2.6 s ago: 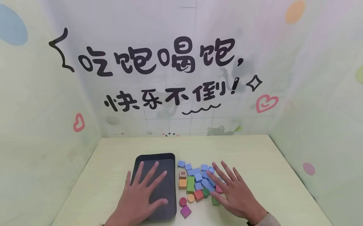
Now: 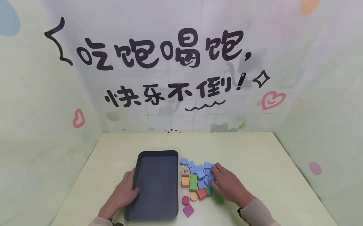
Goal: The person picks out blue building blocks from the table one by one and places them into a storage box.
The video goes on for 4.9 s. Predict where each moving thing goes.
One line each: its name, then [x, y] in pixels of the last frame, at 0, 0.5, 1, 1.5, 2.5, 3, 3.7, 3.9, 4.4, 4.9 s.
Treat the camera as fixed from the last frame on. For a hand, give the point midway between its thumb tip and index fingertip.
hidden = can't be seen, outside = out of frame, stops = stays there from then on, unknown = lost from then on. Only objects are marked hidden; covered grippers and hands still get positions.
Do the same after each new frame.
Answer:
blue square block: [213, 177] [190, 186] [165, 196] stops
right hand: [205, 177] [177, 180] [158, 195] [157, 197] [179, 184] [204, 182] [217, 184] [217, 185] [221, 183] [221, 183]

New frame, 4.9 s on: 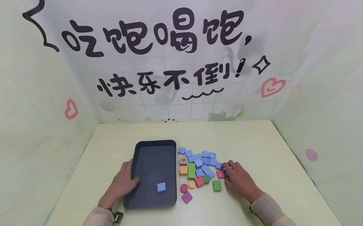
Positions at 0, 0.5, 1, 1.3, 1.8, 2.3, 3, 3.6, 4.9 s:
blue block with letter E: [227, 172] hidden hidden hidden hidden hidden hidden hidden [168, 175]
right hand: [219, 173] [221, 172] [215, 169] [206, 168] [187, 167] [170, 167] [159, 174] [159, 176] [181, 159]

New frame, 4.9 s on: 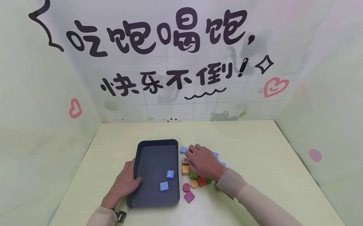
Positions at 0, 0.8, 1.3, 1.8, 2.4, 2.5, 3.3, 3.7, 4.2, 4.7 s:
right hand: [183, 158] [190, 162] [190, 164] [189, 163] [189, 161] [188, 160] [177, 160] [169, 161] [154, 171] [153, 175]

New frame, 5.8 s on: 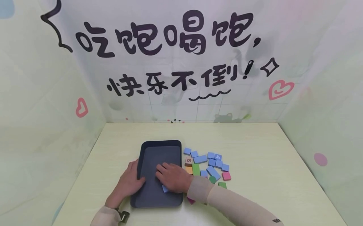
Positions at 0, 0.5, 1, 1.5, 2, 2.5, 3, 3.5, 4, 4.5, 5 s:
right hand: [155, 176] [155, 177] [154, 177] [154, 175] [163, 164] [180, 160] [193, 161] [198, 168] [197, 172] [196, 174] [195, 174]

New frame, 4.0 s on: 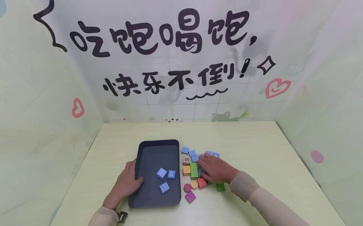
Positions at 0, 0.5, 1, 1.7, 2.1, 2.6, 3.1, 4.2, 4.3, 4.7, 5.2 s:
blue square block: [201, 173] [201, 173] [202, 172] [201, 168] [197, 165] hidden hidden hidden hidden hidden hidden
right hand: [195, 171] [194, 173] [193, 173] [194, 170] [192, 166] [179, 167] [158, 178] [146, 191] stops

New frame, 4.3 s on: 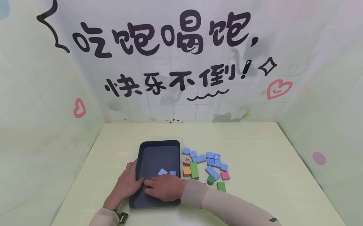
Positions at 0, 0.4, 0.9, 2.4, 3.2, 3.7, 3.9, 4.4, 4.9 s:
right hand: [147, 192] [147, 192] [148, 193] [177, 150] [178, 153] [179, 153] [179, 153] [180, 149] [178, 149]

